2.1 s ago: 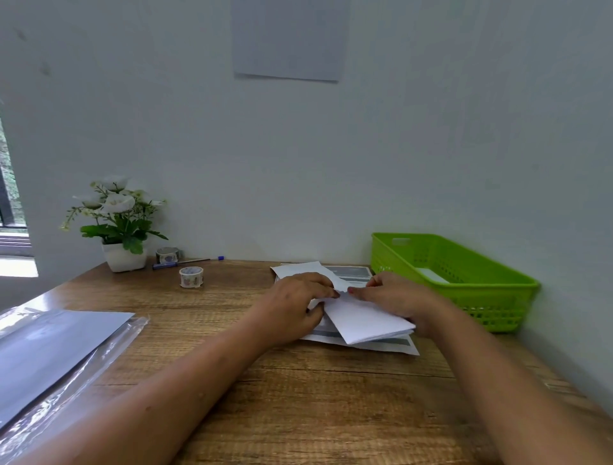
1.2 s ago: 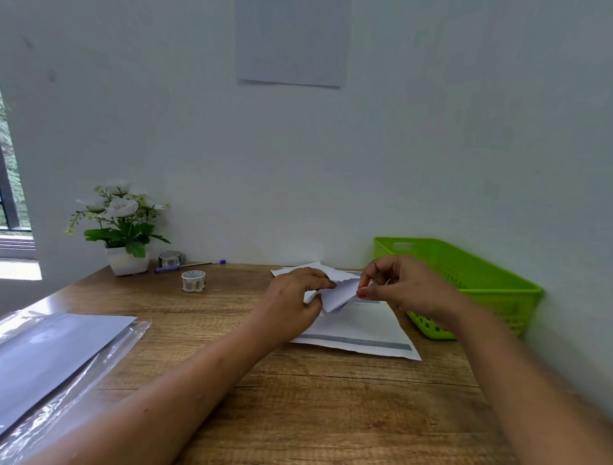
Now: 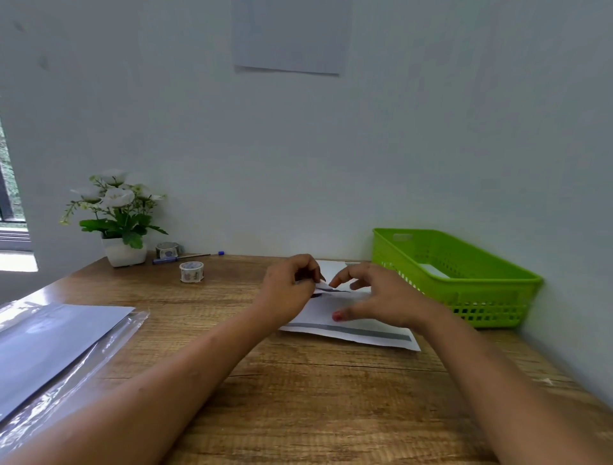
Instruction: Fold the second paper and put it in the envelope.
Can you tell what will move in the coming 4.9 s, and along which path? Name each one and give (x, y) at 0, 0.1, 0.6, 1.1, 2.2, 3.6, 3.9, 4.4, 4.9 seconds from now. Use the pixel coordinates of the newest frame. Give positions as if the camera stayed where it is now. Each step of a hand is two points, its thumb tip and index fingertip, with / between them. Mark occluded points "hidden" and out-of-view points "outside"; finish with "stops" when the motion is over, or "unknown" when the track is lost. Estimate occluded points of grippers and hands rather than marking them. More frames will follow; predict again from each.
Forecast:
white envelope: (328, 274) (329, 277) (330, 283) (330, 278) (324, 275) (341, 267) (326, 242) (303, 252) (291, 308)
left hand: (305, 283)/(319, 283) (318, 283)/(321, 278) (322, 295)/(323, 292) (329, 281)/(326, 277) (327, 280)/(311, 288) (324, 277)/(331, 270) (278, 214)/(286, 216) (230, 243)/(238, 244) (199, 280)/(186, 272)
right hand: (331, 317)/(330, 291) (339, 306)/(336, 295) (341, 304)/(341, 287) (335, 287)/(332, 286) (329, 280)/(326, 283) (337, 267)/(351, 269) (354, 243)/(370, 220) (361, 261)/(374, 241) (354, 295)/(361, 273)

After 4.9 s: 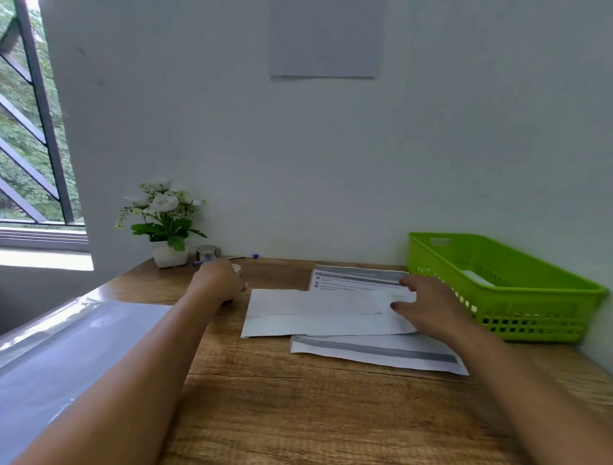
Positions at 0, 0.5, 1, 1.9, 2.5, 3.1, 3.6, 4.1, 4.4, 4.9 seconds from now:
white envelope: (328, 313) (333, 298) stops
white roll of stamp stickers: (235, 271) (236, 273) (349, 279) (353, 275) (264, 268) (233, 267) stops
small orange stamp sticker: hidden hidden hidden (369, 276) (387, 270) (380, 266) (381, 257) (386, 288) (388, 285) (386, 296)
left hand: (237, 282)/(225, 273) (229, 280)/(230, 269) (357, 296)/(345, 286) (358, 282)/(352, 282) (270, 268)/(263, 264) (332, 257)/(332, 262) (370, 256)/(376, 260) (377, 281)/(383, 284) (387, 308)/(382, 280) (386, 307)/(378, 282)
right hand: (391, 301)/(398, 279) (378, 308)/(377, 290) (369, 278)/(360, 268) (375, 274)/(376, 273) (391, 272)/(389, 266) (389, 266)/(384, 260) (395, 256)/(394, 250) (392, 290)/(389, 284) (393, 286)/(390, 281) (386, 295)/(384, 292)

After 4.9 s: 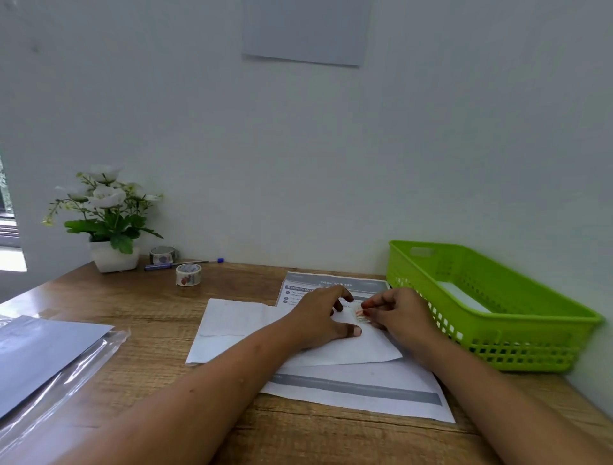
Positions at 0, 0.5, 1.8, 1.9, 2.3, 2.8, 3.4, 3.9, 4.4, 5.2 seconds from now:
left hand: (361, 327)/(355, 296) (360, 326)/(354, 301) (359, 327)/(354, 307) (359, 328)/(353, 307) (359, 327)/(354, 305) (359, 326)/(354, 294) (357, 327)/(350, 307) stops
right hand: (363, 312)/(360, 308) (361, 311)/(357, 308) (382, 316)/(355, 307) (384, 318)/(357, 309) (388, 322)/(365, 320) (381, 324)/(347, 303) (394, 323)/(351, 316) (395, 323)/(368, 319) (397, 322)/(360, 314) (389, 323)/(363, 311)

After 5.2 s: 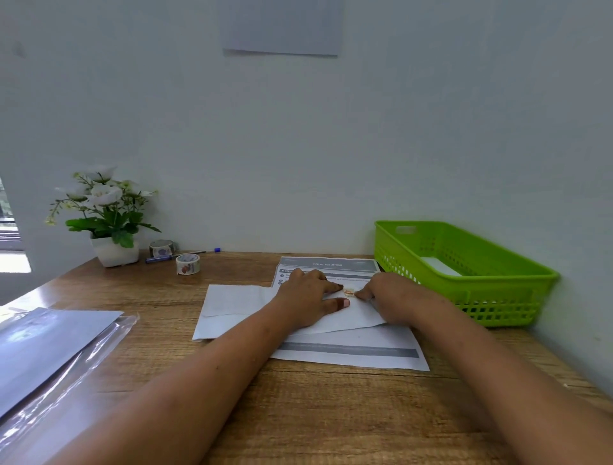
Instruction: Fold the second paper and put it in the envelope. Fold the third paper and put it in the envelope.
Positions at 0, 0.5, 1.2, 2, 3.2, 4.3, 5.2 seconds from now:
white envelope: (268, 305) (268, 305) (289, 304) (385, 207) (443, 239) (436, 264) (436, 264)
small orange stamp sticker: (349, 292) (349, 292) (351, 289) (425, 159) (416, 222) hidden hidden
printed sheet with gray bands: (343, 338) (343, 338) (343, 338) (343, 338) (343, 338) (340, 309) (318, 313)
left hand: (347, 300)/(339, 284) (325, 290)/(301, 278) (238, 277)/(240, 272) (307, 225)/(324, 207) (442, 249)/(439, 234) (314, 264)/(319, 251) (284, 272)/(289, 253)
right hand: (375, 295)/(352, 287) (380, 300)/(366, 304) (357, 303)/(367, 279) (395, 212)/(405, 195) (489, 241)/(491, 227) (346, 277)/(347, 264) (343, 287)/(339, 256)

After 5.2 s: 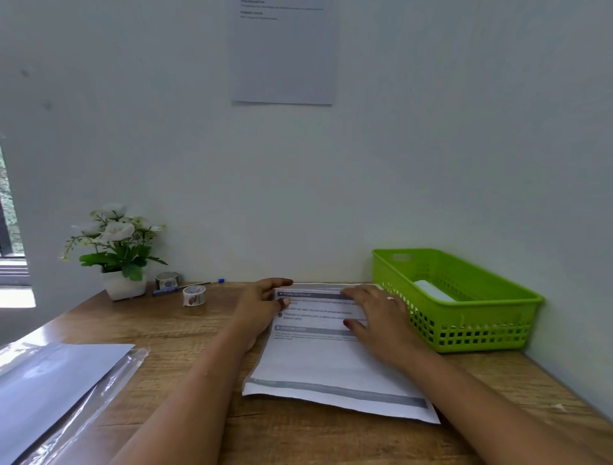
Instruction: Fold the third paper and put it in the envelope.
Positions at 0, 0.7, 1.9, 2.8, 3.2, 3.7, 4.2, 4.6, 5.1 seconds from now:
printed sheet with gray bands: (324, 340) (329, 353) (309, 342) (313, 344) (314, 345) (303, 339) (312, 324) (306, 315) (324, 320)
left hand: (288, 302)/(293, 283) (299, 296)/(302, 290) (265, 286)/(279, 285) (245, 308)/(270, 305) (277, 323)/(281, 310) (261, 327)/(277, 315) (268, 324)/(277, 304) (275, 296)/(272, 288) (322, 311)/(321, 307)
right hand: (345, 315)/(340, 284) (343, 300)/(341, 300) (360, 293)/(362, 266) (374, 320)/(361, 322) (359, 329)/(344, 326) (350, 350)/(335, 336) (357, 318)/(356, 287) (325, 335)/(315, 299) (348, 316)/(342, 314)

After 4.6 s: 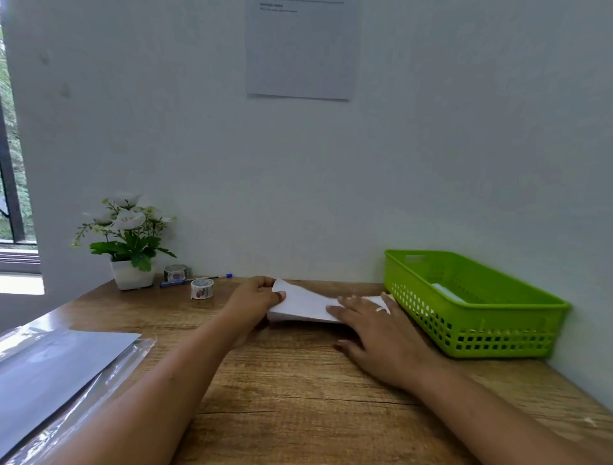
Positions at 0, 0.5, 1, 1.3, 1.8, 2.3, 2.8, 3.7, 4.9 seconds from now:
printed sheet with gray bands: (324, 306) (346, 310) (343, 288) (335, 280) (346, 289) (337, 276) (337, 300) (297, 286) (327, 299)
left hand: (284, 292)/(281, 284) (335, 308)/(333, 304) (271, 281)/(275, 285) (286, 269)/(291, 264) (303, 286)/(318, 286) (306, 255)/(310, 268) (333, 283)/(346, 274) (298, 277)/(313, 260) (333, 300)/(344, 270)
right hand: (336, 334)/(327, 297) (360, 315)/(354, 313) (388, 281)/(383, 287) (379, 278)/(379, 285) (381, 280)/(373, 283) (379, 257)/(398, 224) (349, 290)/(336, 284) (334, 347)/(325, 351) (377, 269)/(376, 270)

